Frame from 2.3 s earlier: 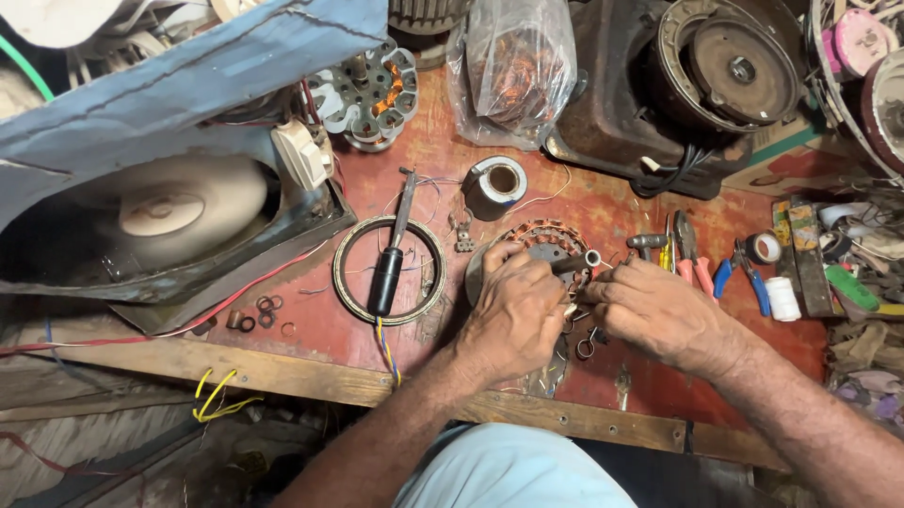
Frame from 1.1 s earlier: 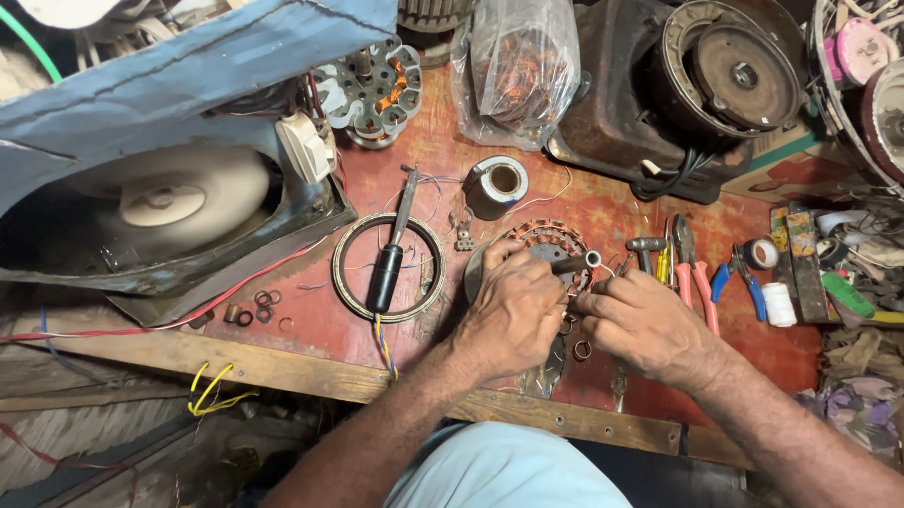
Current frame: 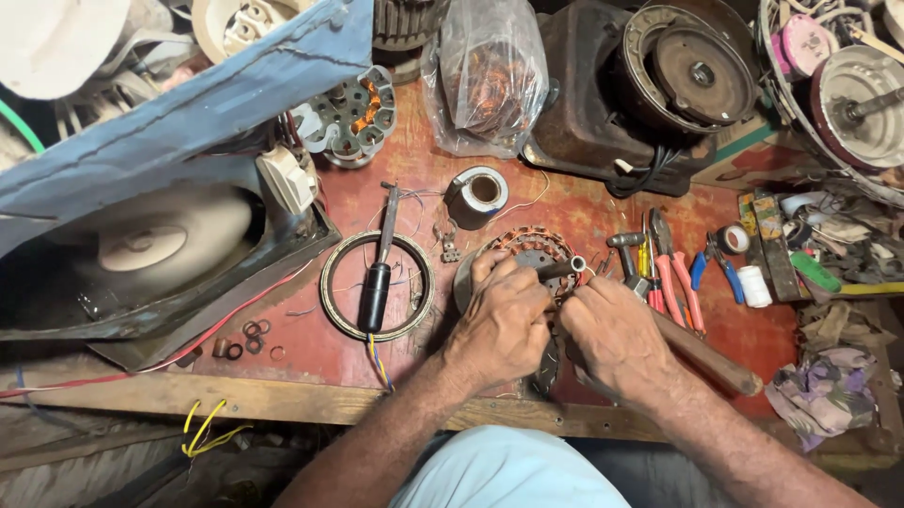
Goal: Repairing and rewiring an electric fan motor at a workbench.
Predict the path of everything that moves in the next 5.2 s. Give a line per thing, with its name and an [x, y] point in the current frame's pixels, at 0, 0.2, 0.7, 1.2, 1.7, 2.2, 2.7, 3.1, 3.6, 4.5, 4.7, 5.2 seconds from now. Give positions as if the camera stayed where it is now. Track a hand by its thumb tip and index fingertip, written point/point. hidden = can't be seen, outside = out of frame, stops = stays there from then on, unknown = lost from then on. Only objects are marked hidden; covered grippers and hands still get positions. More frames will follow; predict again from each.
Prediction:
copper-wound fan stator with shaft: [521, 279] [522, 279] [519, 280] [519, 280] [518, 278] [518, 279] [521, 282] [523, 287] [526, 285] [535, 275] stops
right hand: [567, 338]/[575, 325] [570, 318]/[576, 308] [571, 304]/[584, 301] [588, 330]/[607, 332] [576, 327]/[587, 322] [571, 342]/[568, 321] [566, 340]/[555, 325] [562, 342]/[552, 328] [567, 344]/[563, 328] [583, 320]/[589, 312] [581, 327]/[600, 323] [577, 322]/[600, 336]

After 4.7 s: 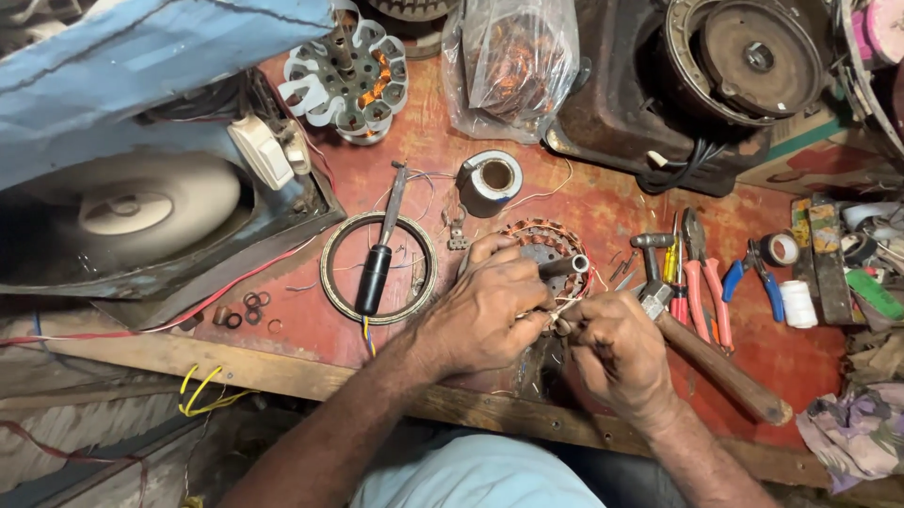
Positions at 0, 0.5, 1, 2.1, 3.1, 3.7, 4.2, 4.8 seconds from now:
right hand: [573, 336]/[591, 334] [569, 330]/[589, 348] [566, 327]/[592, 348] [567, 346]/[564, 329] [558, 345]/[550, 336] [570, 334]/[596, 334] [568, 336]/[580, 339] [563, 334]/[589, 350]

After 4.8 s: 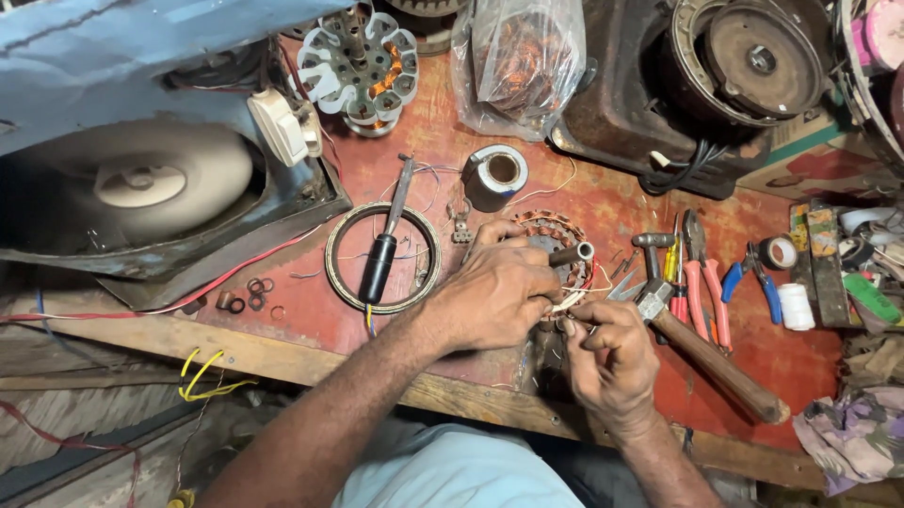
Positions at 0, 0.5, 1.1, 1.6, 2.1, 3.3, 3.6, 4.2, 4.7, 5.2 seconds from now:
small steel scissors: [616, 294] [616, 294] [616, 294] [616, 294] [626, 310] [612, 308] [633, 316] [697, 350] [609, 387] [554, 382]
left hand: [537, 304]/[548, 301] [539, 306]/[548, 303] [544, 309]/[549, 300] [645, 395]/[657, 381] [595, 336]/[595, 319] [582, 342]/[583, 322] [598, 351]/[600, 330] [666, 380]/[673, 346] [575, 449]/[570, 420] [542, 452]/[558, 429]
right hand: [569, 321]/[594, 336] [587, 333]/[604, 341] [633, 329]/[628, 323] [636, 330]/[634, 324] [632, 343]/[624, 338] [632, 305]/[620, 292] [649, 322]/[644, 307] [728, 348]/[738, 342] [686, 318]/[690, 302] [599, 311]/[609, 297]

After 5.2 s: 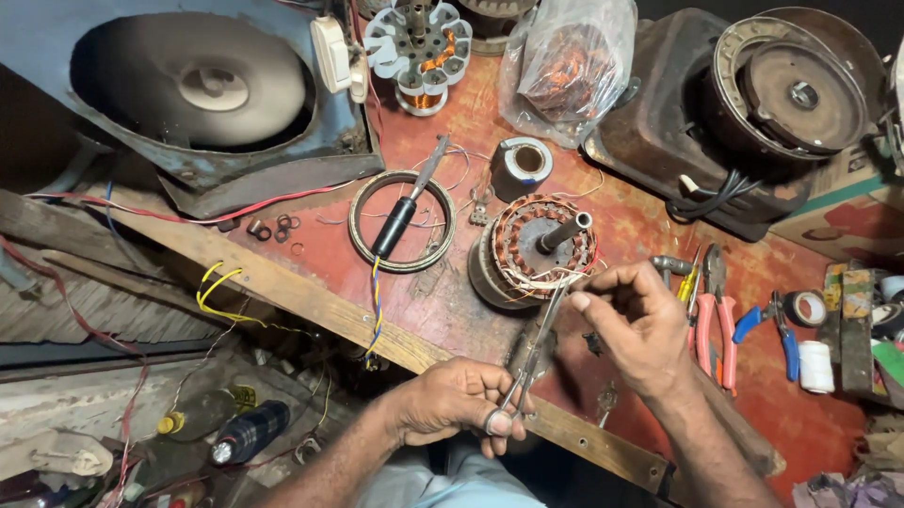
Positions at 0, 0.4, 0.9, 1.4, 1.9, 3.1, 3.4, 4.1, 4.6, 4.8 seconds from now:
small steel scissors: [530, 360] [533, 356] [533, 347] [536, 346] [546, 361] [579, 331] hidden hidden hidden hidden
left hand: [504, 421]/[526, 410] [507, 421]/[529, 412] [504, 415]/[526, 407] [508, 408]/[527, 400] [525, 416]/[533, 404] [567, 403]/[554, 378] [467, 431]/[404, 375] unknown
right hand: [584, 301]/[596, 290] [570, 302]/[582, 286] [570, 305]/[577, 279] [569, 307]/[576, 284] [595, 308]/[601, 292] [587, 364]/[616, 311] [502, 400]/[531, 323] outside unknown

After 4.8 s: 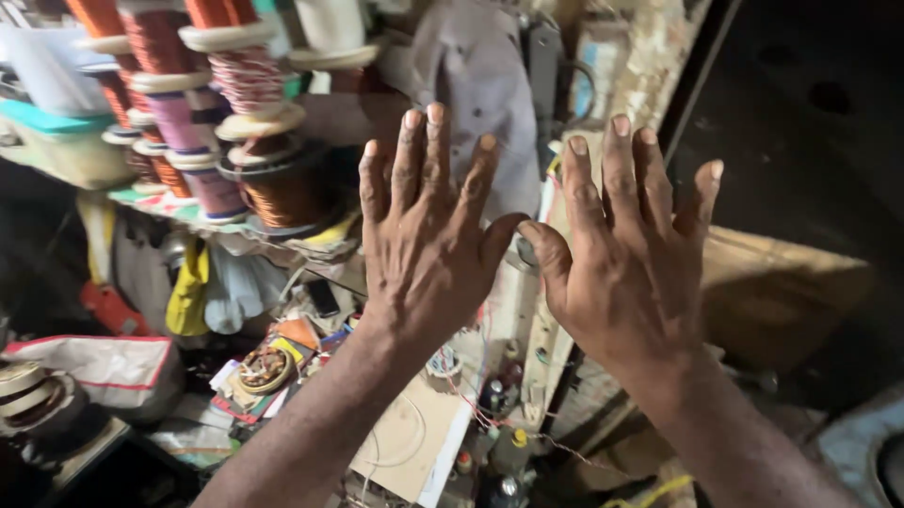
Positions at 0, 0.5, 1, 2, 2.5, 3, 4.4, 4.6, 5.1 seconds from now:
left hand: [512, 219]/[489, 135] [452, 56]/outside outside outside outside outside outside outside unknown
right hand: [525, 227]/[575, 143] [477, 89]/outside [450, 7]/outside [463, 12]/outside [489, 18]/outside [515, 19]/outside outside outside unknown

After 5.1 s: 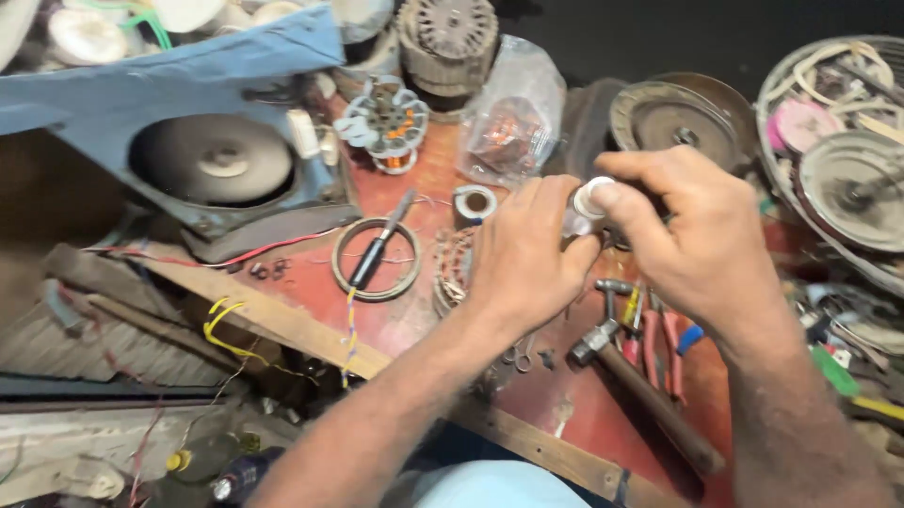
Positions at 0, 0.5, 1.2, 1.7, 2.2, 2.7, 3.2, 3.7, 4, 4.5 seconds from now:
small clear bottle: [583, 214] [602, 245] [593, 256] [595, 251] [596, 261] [591, 252] [595, 247] [591, 250] stops
white bottle cap: [599, 195] [615, 229] [602, 240] [606, 237] [604, 237] [603, 237] [626, 243] stops
yellow-handled tester screwdriver: [631, 303] [631, 303] [631, 303] [631, 303] [631, 303] [631, 303] [631, 303] [646, 288] [654, 279] [659, 259]
left hand: [589, 232]/[575, 187] [601, 258]/[591, 234] [596, 264]/[585, 235] [593, 265]/[587, 232] [596, 269]/[589, 232] [591, 267]/[587, 230] [595, 263]/[587, 227] [597, 262]/[586, 229] [599, 267]/[582, 241] [610, 263]/[596, 243]
right hand: [607, 189]/[607, 164] [609, 231]/[623, 226] [600, 246]/[610, 234] [596, 242]/[617, 237] [607, 248]/[600, 224] [599, 246]/[605, 229] [654, 250]/[654, 235] [638, 286]/[655, 288] [647, 295]/[662, 293] [662, 275]/[661, 258]

